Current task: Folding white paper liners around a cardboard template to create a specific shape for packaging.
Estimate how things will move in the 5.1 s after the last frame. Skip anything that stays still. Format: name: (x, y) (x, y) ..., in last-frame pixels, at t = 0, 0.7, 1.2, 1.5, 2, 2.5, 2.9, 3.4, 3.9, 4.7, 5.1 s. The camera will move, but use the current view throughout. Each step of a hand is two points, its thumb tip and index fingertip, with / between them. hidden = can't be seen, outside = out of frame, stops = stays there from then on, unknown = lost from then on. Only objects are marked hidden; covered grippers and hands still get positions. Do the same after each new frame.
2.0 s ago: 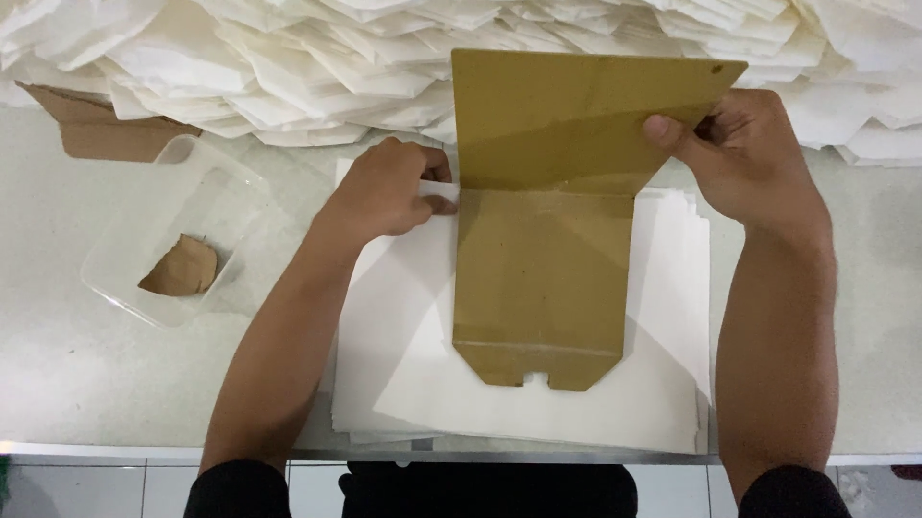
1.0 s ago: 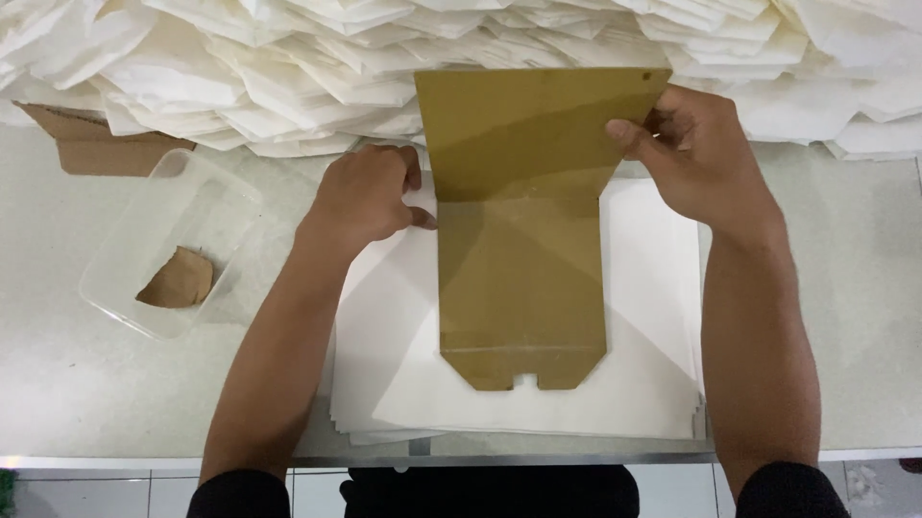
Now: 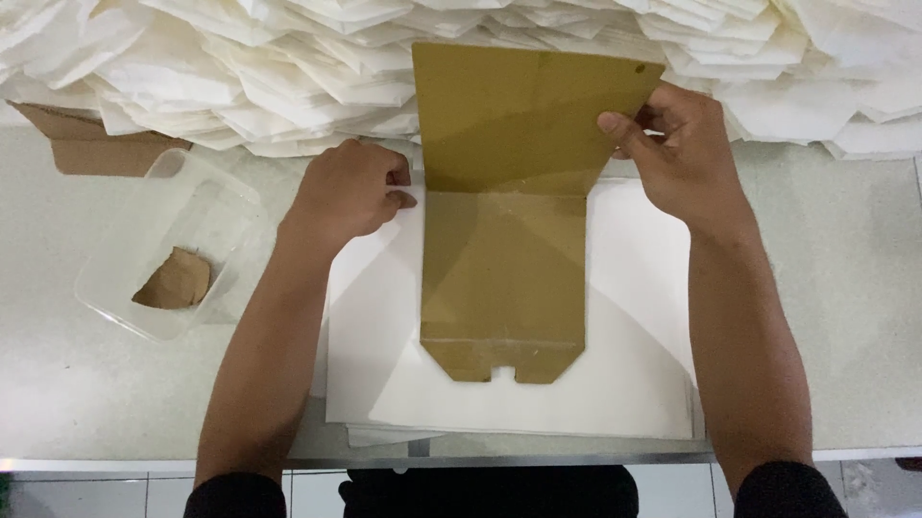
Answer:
olive-brown hinged cardboard template: (509, 204) (505, 200) (505, 201) (508, 204) (504, 203) (518, 194) (517, 195) (518, 191) (524, 185) (523, 181) (515, 176)
white paper liner sheet: (507, 399) (505, 399) (506, 401) (507, 399) (506, 400) (478, 337) (475, 342) (489, 346) (488, 334) (487, 318) (490, 317)
left hand: (404, 202)/(396, 191) (378, 210)/(380, 195) (391, 214)/(365, 212) (358, 206)/(355, 189) (380, 202)/(373, 190) (475, 195)/(463, 225) (491, 302)/(516, 255) (509, 297)/(523, 256) (512, 274)/(511, 227) (486, 167)/(387, 114) (474, 162)/(413, 118)
right hand: (604, 117)/(603, 114) (595, 131)/(601, 100) (596, 136)/(601, 105) (603, 138)/(601, 101) (598, 136)/(600, 100) (597, 134)/(603, 110) (581, 138)/(603, 116) (588, 133)/(606, 115) (581, 171)/(600, 155) (600, 209)/(606, 171) (611, 207)/(619, 171)

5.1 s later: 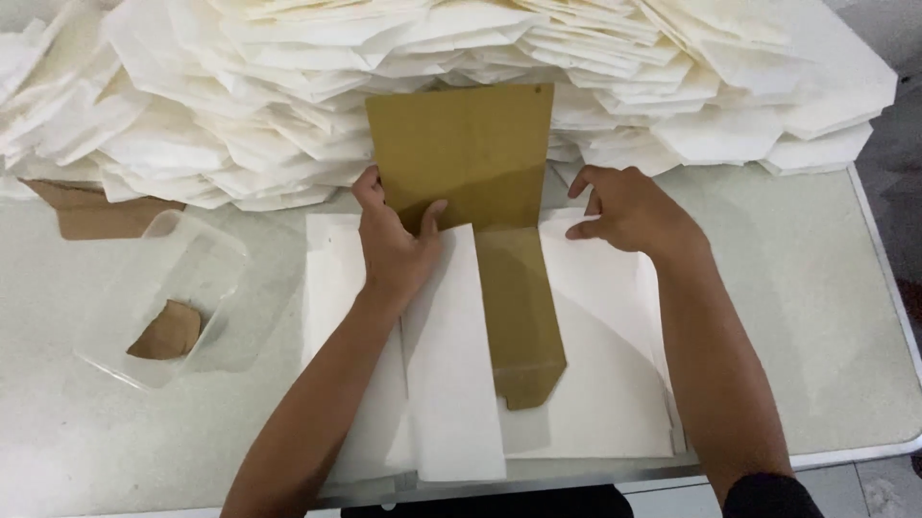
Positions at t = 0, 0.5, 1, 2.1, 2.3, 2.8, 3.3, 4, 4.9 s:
olive-brown hinged cardboard template: (478, 213) (482, 216) (486, 213) (473, 193) (473, 193) (473, 193) (474, 193) (469, 196) (465, 185)
white paper liner sheet: (468, 345) (476, 346) (479, 343) (498, 352) (500, 352) (500, 350) (494, 354) (475, 356) (475, 354)
left hand: (441, 203)/(383, 169) (444, 205)/(387, 174) (452, 208)/(393, 166) (492, 345)/(500, 294) (474, 329)/(482, 294) (463, 331)/(499, 292) (464, 329)/(490, 284) (463, 319)/(474, 261) (494, 303)/(488, 262)
right hand: (572, 234)/(576, 202) (583, 234)/(580, 217) (592, 218)/(598, 219) (507, 232)/(512, 223) (492, 243)/(494, 233) (514, 223)/(518, 208) (527, 196)/(539, 151) (524, 211)/(524, 175) (534, 240)/(544, 233)

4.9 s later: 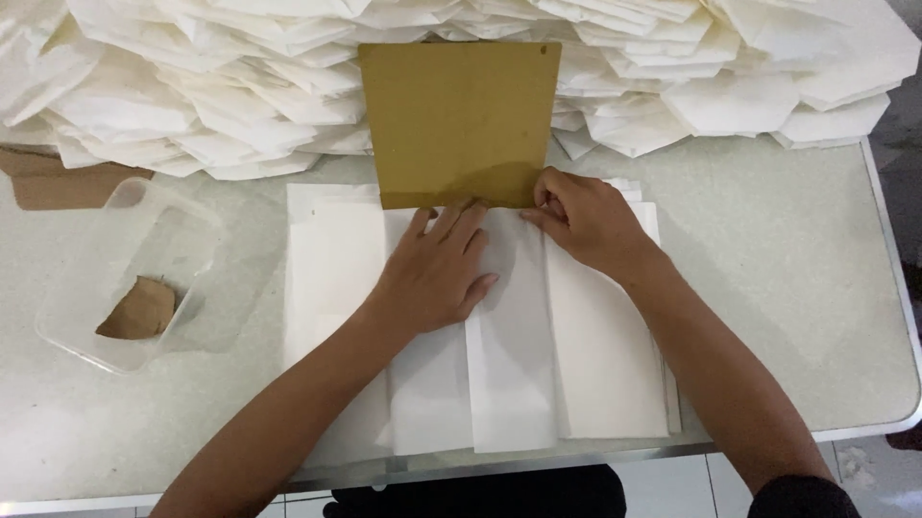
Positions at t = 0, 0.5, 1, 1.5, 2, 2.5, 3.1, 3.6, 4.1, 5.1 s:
left hand: (491, 280)/(485, 238) (503, 274)/(528, 249) (503, 274)/(514, 249) (502, 271)/(517, 239) (499, 282)/(488, 285) (386, 244)/(390, 242) (397, 310)/(372, 273) (407, 494)/(403, 338) (425, 278)/(399, 232) (452, 292)/(475, 265)
right hand: (534, 214)/(545, 207) (540, 213)/(554, 198) (537, 333)/(564, 290) (538, 456)/(534, 348) (495, 248)/(494, 224) (470, 240)/(453, 239) (479, 241)/(453, 236) (489, 239)/(453, 232) (479, 243)/(455, 237) (545, 182)/(588, 129)

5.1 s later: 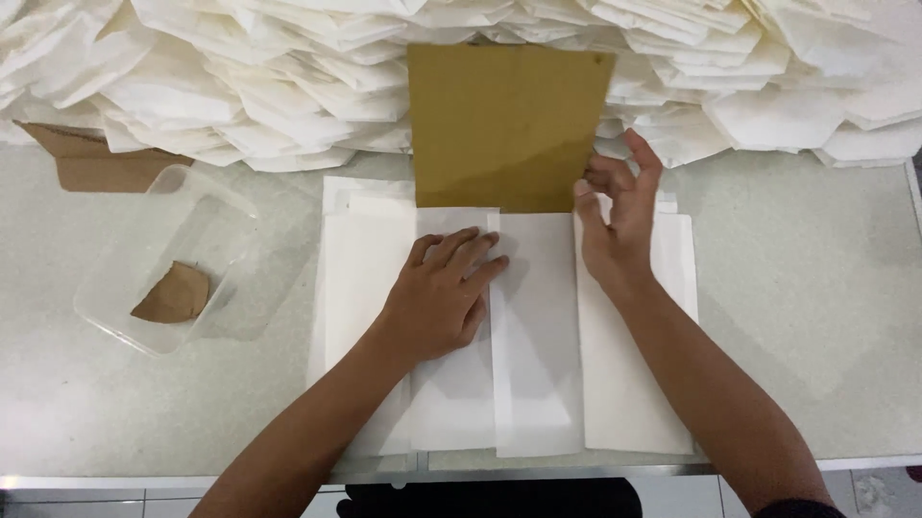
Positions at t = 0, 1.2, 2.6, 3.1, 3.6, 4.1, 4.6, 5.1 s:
olive-brown hinged cardboard template: (504, 154) (496, 261) (488, 268) (488, 345) (503, 376) (508, 363) (502, 372) (508, 372)
white paper liner sheet: (496, 334) (496, 404) (590, 416) (524, 181) (504, 224) (502, 206) (472, 208) (493, 222)
left hand: (478, 292)/(502, 267) (500, 313)/(504, 261) (361, 200)/(417, 214) (449, 250)/(474, 250) (418, 188)/(424, 219) (462, 262)/(453, 235) (489, 311)/(509, 248) (531, 342)/(548, 297)
right hand: (579, 186)/(627, 135) (577, 195)/(578, 241) (524, 183)/(519, 161) (364, 387)/(357, 360) (399, 429)/(399, 425) (408, 424)/(410, 414) (554, 234)/(555, 217) (570, 222)/(582, 214)

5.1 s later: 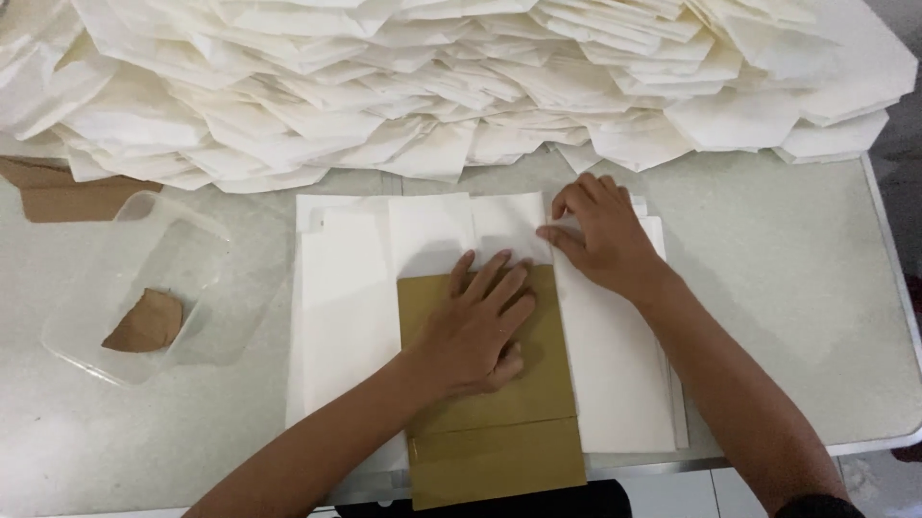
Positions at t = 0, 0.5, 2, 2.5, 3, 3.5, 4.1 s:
white paper liner sheet: (470, 233) (464, 232) (483, 243) (481, 246) (491, 244) (485, 249) (478, 261)
left hand: (512, 351)/(527, 305) (506, 339)/(516, 311) (455, 280)/(469, 264) (482, 274)/(476, 259) (497, 261)/(506, 255) (463, 285)/(443, 250) (447, 279)/(462, 274)
right hand: (545, 229)/(556, 221) (513, 208)/(515, 195) (511, 275)/(497, 254) (519, 256)/(490, 240) (515, 274)/(544, 246) (521, 273)/(515, 259) (519, 272)/(510, 274)

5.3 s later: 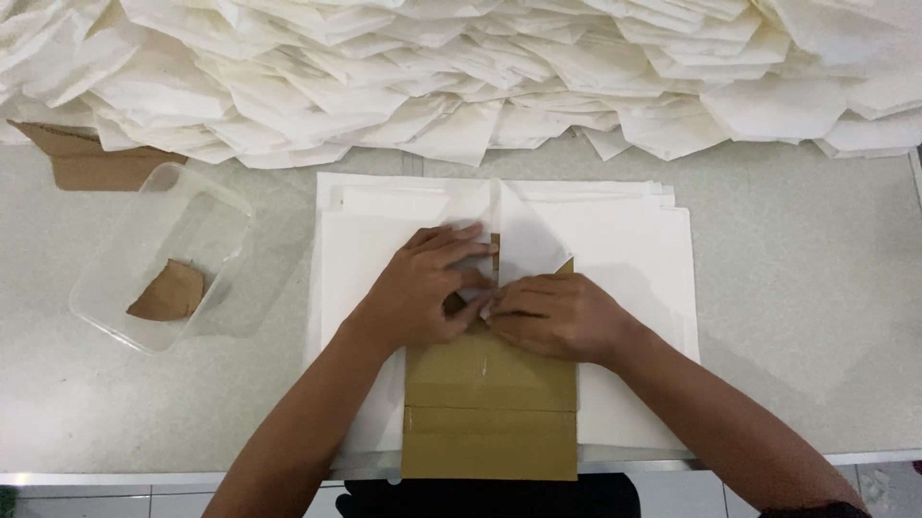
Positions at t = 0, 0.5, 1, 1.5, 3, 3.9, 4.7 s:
left hand: (485, 301)/(491, 289) (486, 226)/(496, 205) (481, 229)/(498, 200) (476, 228)/(496, 220) (485, 270)/(511, 207) (490, 265)/(522, 216) (477, 277)/(470, 224)
right hand: (490, 323)/(491, 321) (497, 331)/(498, 329) (497, 334)/(502, 332) (494, 284)/(495, 262) (559, 212)/(525, 213) (540, 213)/(516, 195) (507, 217)/(472, 195)

